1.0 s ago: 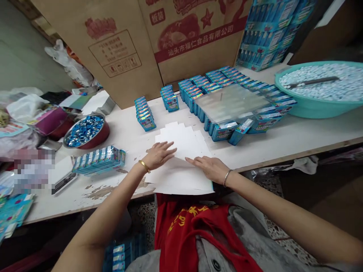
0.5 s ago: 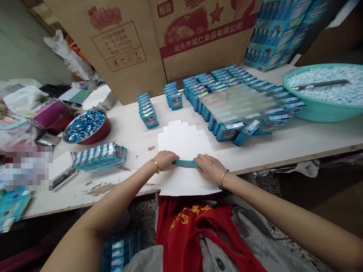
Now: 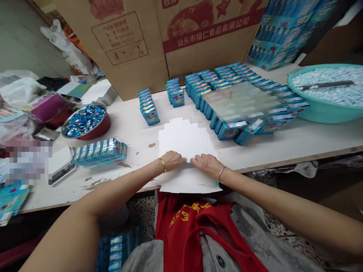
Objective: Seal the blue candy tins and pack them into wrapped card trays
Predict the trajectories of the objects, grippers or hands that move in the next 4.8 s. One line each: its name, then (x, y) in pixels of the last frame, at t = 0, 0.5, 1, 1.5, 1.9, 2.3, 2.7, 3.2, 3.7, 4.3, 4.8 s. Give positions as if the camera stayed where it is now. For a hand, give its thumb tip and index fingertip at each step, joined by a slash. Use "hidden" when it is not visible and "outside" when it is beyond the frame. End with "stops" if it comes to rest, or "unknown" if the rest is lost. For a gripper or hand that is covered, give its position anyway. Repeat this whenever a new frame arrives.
blue and white card tray: (188, 177) (184, 162) (185, 158) (186, 160) (184, 160) (184, 159) (187, 160) (191, 157) (193, 154) (192, 153) (187, 153)
left hand: (179, 162)/(179, 164) (183, 173)/(185, 164) (185, 169)/(183, 163) (181, 171)/(182, 167) (183, 169)/(183, 167) (189, 172)/(186, 173) (162, 163)/(177, 161) (193, 178)/(187, 179) (197, 181)/(196, 175) (196, 181)/(195, 177) (195, 181)/(191, 181)
right hand: (198, 163)/(195, 164) (196, 147)/(190, 148) (201, 168)/(194, 161) (200, 167)/(199, 167) (197, 170)/(200, 169) (200, 162)/(200, 161) (187, 191)/(182, 176) (203, 177)/(198, 177) (207, 189)/(199, 177) (200, 178)/(197, 176) (198, 178)/(194, 174)

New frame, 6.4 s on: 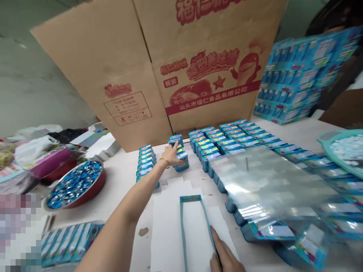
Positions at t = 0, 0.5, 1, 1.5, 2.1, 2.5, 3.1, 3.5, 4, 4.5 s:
blue and white card tray: hidden (202, 255) (200, 245) (198, 243) (202, 239) (199, 235) (196, 234) stops
bunch of three blue candy tins: (180, 159) (201, 231) (195, 211) stops
bunch of three blue candy tins: (146, 174) (146, 174) (146, 174) (151, 178) (160, 252) (203, 254) (199, 255) stops
clear plastic wrapping sleeve: (272, 185) (272, 185) (272, 185) (272, 185) (272, 185) (272, 185) (272, 185) (260, 170) (261, 171) (259, 179)
left hand: (184, 163)/(177, 141) (203, 260)/(196, 198) (192, 225)/(187, 176) (154, 191)/(152, 166) outside/(146, 204) outside/(209, 234) outside/(222, 231) outside/(255, 249) outside/(262, 271) (270, 247)/(234, 201)

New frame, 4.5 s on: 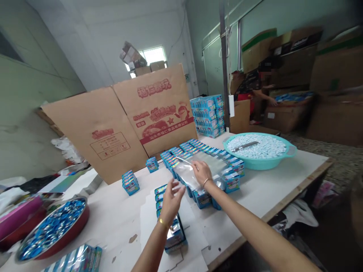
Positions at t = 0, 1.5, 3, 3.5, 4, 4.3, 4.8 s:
blue and white card tray: (170, 221) (170, 221) (170, 221) (177, 215) (144, 261) outside outside
bunch of three blue candy tins: (163, 198) (163, 198) (163, 198) (169, 196) (137, 228) outside (162, 265)
bunch of three blue candy tins: (173, 231) (173, 231) (173, 231) (179, 224) outside outside outside
clear plastic wrapping sleeve: (194, 170) (236, 240) (201, 188) (190, 203) (170, 205) (170, 225) (171, 215)
left hand: (185, 187)/(178, 180) (227, 224)/(231, 233) (157, 211)/(161, 199) unknown
right hand: (192, 166)/(191, 165) (237, 236)/(238, 220) (209, 235)/(198, 214) (184, 224)/(179, 216) (170, 225)/(160, 213) (177, 250)/(169, 236) (176, 232)/(176, 236)

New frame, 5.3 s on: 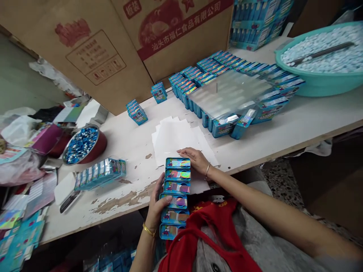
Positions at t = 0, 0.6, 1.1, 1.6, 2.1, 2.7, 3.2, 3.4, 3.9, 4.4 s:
blue and white card tray: (176, 198) (166, 186) (163, 188) (163, 188) (163, 188) (163, 188) (163, 188) (163, 188) (159, 197) (148, 227)
bunch of three blue candy tins: (178, 175) (169, 165) (161, 168) (161, 168) (161, 168) (161, 168) (161, 168) (161, 168) (155, 174) (130, 216)
bunch of three blue candy tins: (174, 216) (164, 201) (161, 203) (161, 203) (161, 203) (161, 203) (161, 203) (161, 203) (159, 211) (157, 237)
clear plastic wrapping sleeve: (177, 141) (179, 137) (173, 138) (172, 139) (174, 138) (176, 145) (170, 155) (168, 154) (163, 170) (148, 218)
left hand: (170, 196)/(164, 174) (157, 177)/(161, 168) (160, 150)/(160, 152) (158, 153)/(157, 157) (159, 152)/(155, 160) (160, 160)/(160, 165) (154, 173)/(153, 180) (153, 174)/(152, 180) (149, 194)/(148, 200) unknown
right hand: (181, 155)/(178, 156) (184, 156)/(177, 152) (182, 149)/(182, 153) (182, 153)/(181, 157) (181, 154)/(178, 158) (185, 162)/(189, 165) (179, 172)/(183, 177) (180, 175)/(183, 180) (181, 189)/(183, 193) (180, 217)/(189, 224)

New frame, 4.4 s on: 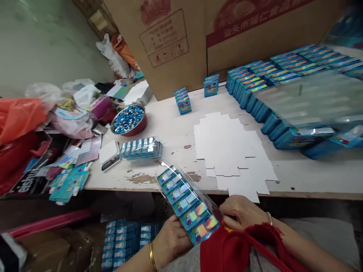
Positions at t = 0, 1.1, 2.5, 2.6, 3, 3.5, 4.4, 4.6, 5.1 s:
blue and white card tray: (188, 206) (179, 172) (131, 142) (131, 137) stops
bunch of three blue candy tins: (176, 189) (160, 170) (120, 140) (118, 134) stops
bunch of three blue candy tins: (197, 218) (194, 170) (140, 135) (140, 132) stops
clear plastic wrapping sleeve: (184, 198) (179, 167) (131, 139) (130, 133) stops
white die-cut card tray blank: (230, 153) (230, 153) (230, 153) (230, 153) (229, 154) (234, 153) (236, 164) (235, 163) (240, 159)
right hand: (223, 209)/(233, 221) (211, 174)/(222, 183) (137, 130)/(149, 134) (149, 130)/(158, 132) (257, 179)/(250, 163) (267, 174)/(261, 158) (268, 193)/(260, 192) (270, 194)/(260, 193) (273, 192)/(259, 186)

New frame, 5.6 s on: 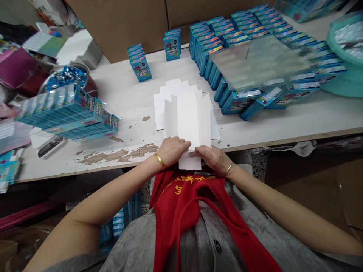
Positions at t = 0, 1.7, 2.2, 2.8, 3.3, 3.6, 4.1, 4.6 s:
white die-cut card tray blank: (188, 127) (186, 118) (187, 117) (188, 112) (190, 136) (192, 137) stops
left hand: (187, 147)/(188, 148) (189, 151)/(176, 132) (189, 147)/(201, 128) (194, 149)/(199, 141) (182, 122)/(185, 122) (181, 128)/(187, 123) (183, 125)/(186, 124) (181, 120)/(185, 123)
right hand: (204, 152)/(195, 151) (198, 149)/(190, 142) (200, 146)/(196, 150) (205, 133)/(220, 113) (209, 135)/(200, 127) (206, 133)/(204, 123) (210, 128)/(206, 127) (209, 123)/(202, 124)

